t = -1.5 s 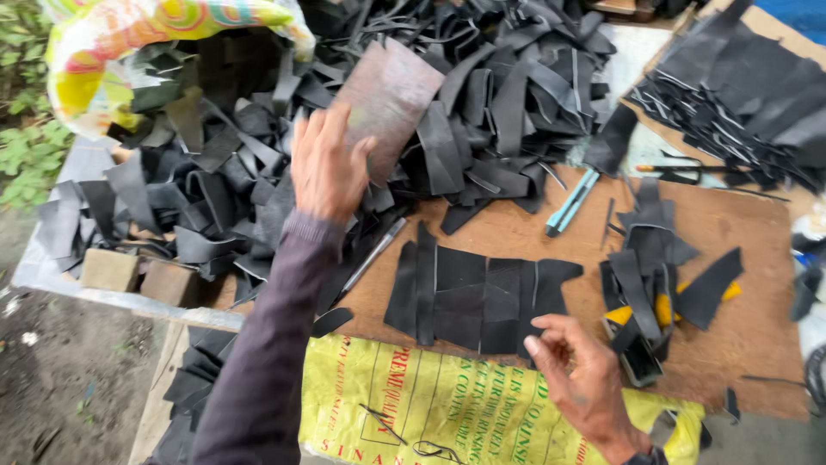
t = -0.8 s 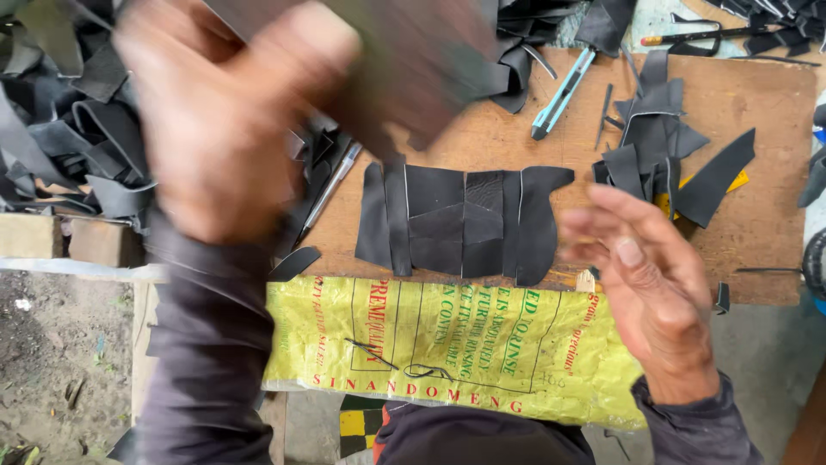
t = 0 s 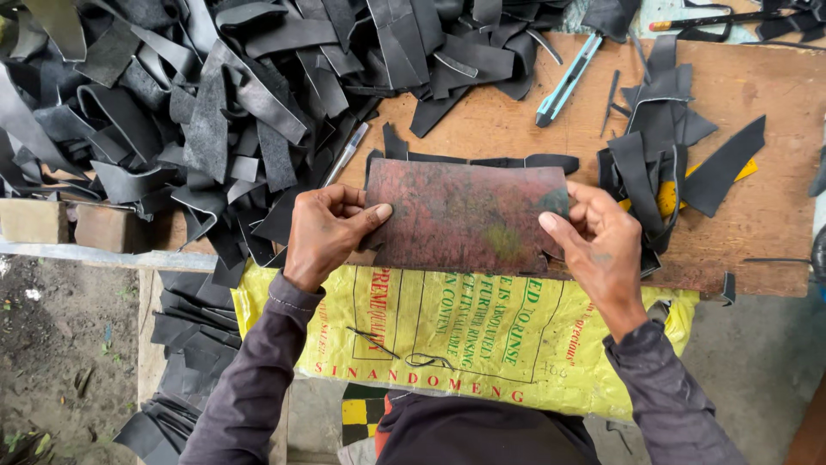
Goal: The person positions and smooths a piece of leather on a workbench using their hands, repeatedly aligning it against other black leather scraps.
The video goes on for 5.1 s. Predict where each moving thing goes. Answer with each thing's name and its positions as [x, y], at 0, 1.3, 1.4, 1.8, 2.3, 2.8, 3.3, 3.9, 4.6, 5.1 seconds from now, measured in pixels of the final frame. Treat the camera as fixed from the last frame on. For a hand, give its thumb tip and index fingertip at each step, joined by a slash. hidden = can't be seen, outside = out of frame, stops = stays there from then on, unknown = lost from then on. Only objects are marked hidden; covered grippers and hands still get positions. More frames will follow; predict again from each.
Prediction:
reddish-brown rectangular template: [467, 217] [458, 206] stops
right hand: [548, 219]/[561, 189] [552, 210]/[535, 179] [551, 211]/[536, 179] [548, 206]/[536, 174] [549, 204]/[538, 174] [556, 203]/[539, 179] [533, 216]/[537, 181] [535, 208]/[533, 174] [536, 212]/[534, 181] [543, 215]/[511, 184]

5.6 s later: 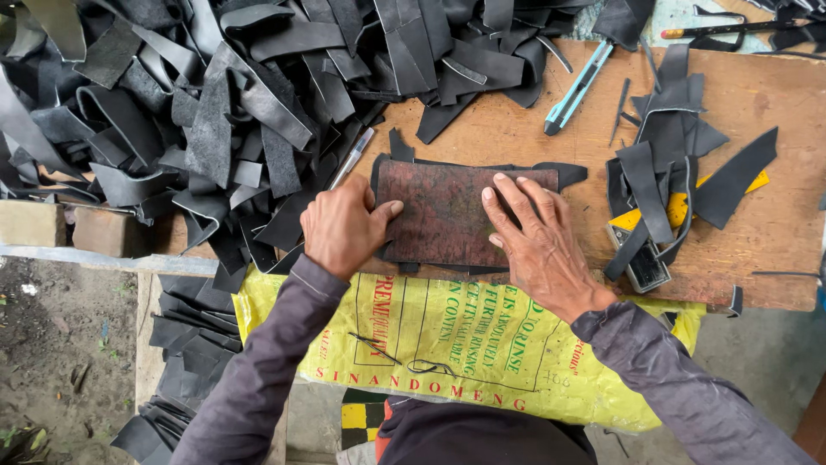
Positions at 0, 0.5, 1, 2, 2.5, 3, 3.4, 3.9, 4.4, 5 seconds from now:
left hand: [398, 208]/[366, 206] [443, 239]/[446, 196] [444, 242]/[456, 196] [445, 247]/[455, 199] [440, 237]/[445, 194] [360, 228]/[353, 208] [364, 227]/[363, 211] [362, 244]/[362, 213] [359, 242]/[367, 215] [379, 226]/[375, 196]
right hand: [494, 238]/[483, 194] [496, 277]/[480, 222] [492, 276]/[479, 221] [480, 271]/[477, 223] [447, 233]/[439, 196] [428, 228]/[414, 185] [418, 235]/[406, 185] [417, 231]/[405, 187] [418, 226]/[409, 187] [418, 234]/[405, 185]

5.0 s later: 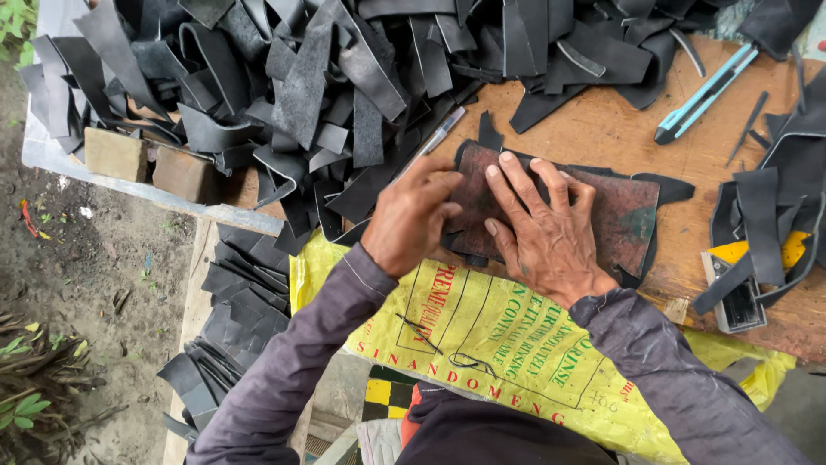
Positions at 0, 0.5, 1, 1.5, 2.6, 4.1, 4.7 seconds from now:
left hand: [451, 209]/[454, 176] [453, 225]/[459, 175] [484, 221]/[501, 175] [470, 219]/[502, 168] [467, 232]/[489, 181] [544, 263]/[598, 235] [544, 244]/[578, 196]
right hand: [493, 224]/[492, 171] [489, 224]/[488, 176] [529, 220]/[510, 198] [516, 226]/[511, 182] [512, 228]/[509, 189] [660, 278]/[656, 226] [595, 260]/[595, 210]

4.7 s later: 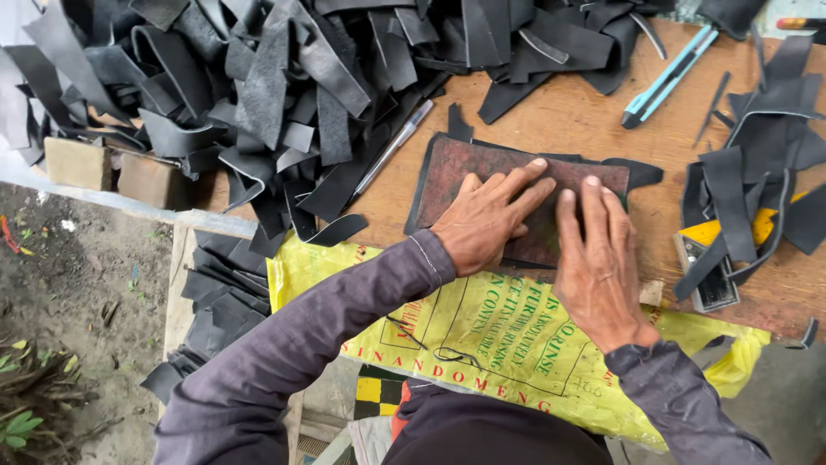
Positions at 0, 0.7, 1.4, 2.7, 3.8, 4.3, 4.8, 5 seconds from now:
left hand: [521, 230]/[550, 179] [408, 218]/[400, 219] [410, 220]/[417, 210] [415, 225]/[427, 187] [428, 209]/[415, 208] [432, 211]/[425, 176] [431, 222]/[442, 165] [434, 220]/[445, 171]
right hand: [570, 242]/[567, 192] [474, 227]/[481, 159] [466, 220]/[465, 159] [457, 213]/[459, 147] [458, 216]/[455, 148] [458, 212]/[457, 148] [460, 212]/[460, 148] [476, 215]/[476, 164]

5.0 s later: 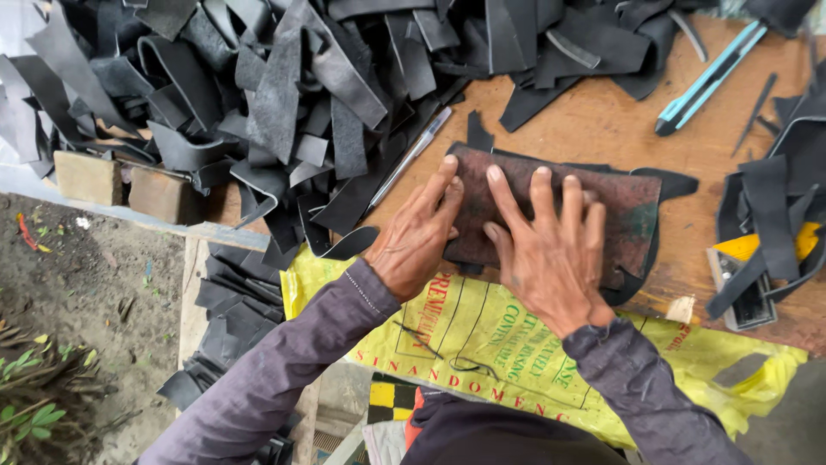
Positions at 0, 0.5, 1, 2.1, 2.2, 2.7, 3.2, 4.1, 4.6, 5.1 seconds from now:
left hand: [446, 231]/[460, 181] [470, 235]/[467, 182] [491, 254]/[531, 210] [497, 224]/[561, 215] [490, 226]/[558, 213] [517, 214]/[566, 195] [508, 219]/[567, 198] [515, 224]/[590, 201] [500, 217]/[590, 193] [499, 216]/[584, 195]
right hand: [491, 228]/[493, 174] [534, 242]/[524, 200] [554, 250]/[568, 225] [658, 285]/[673, 252] [662, 284]/[679, 250] [665, 272]/[688, 236] [672, 279]/[696, 235] [670, 280]/[690, 256] [691, 290]/[714, 252] outside

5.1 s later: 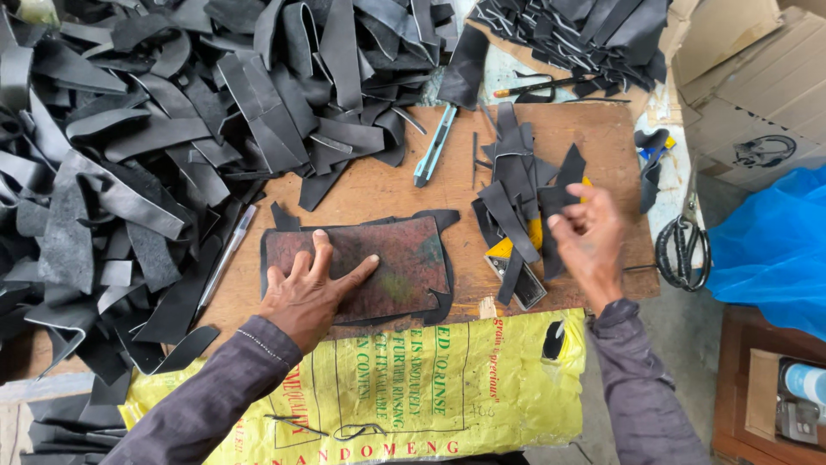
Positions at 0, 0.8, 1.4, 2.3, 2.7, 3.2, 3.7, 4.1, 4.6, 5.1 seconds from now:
narrow black leather strip: [516, 262] [516, 262] [516, 262] [516, 262] [516, 262] [516, 262] [549, 277] [472, 348] [421, 318] [410, 298]
wide black leather strip: [508, 221] [573, 164] [575, 210] stops
left hand: [321, 295]/[374, 255] [321, 296]/[375, 254] [322, 297]/[371, 258] [326, 301]/[371, 261] [323, 299]/[366, 261] [326, 293]/[375, 256] [323, 291]/[368, 251] [464, 320]/[452, 294] [438, 237]/[429, 252] [424, 214]/[422, 228]
right hand: [551, 216]/[569, 186] [608, 209]/[623, 189] [445, 287]/[444, 258] [432, 255]/[412, 209] [412, 242]/[378, 201] [540, 249]/[538, 238] [569, 253]/[560, 241] [491, 315]/[464, 323] [457, 334]/[432, 335] [440, 340]/[432, 351]

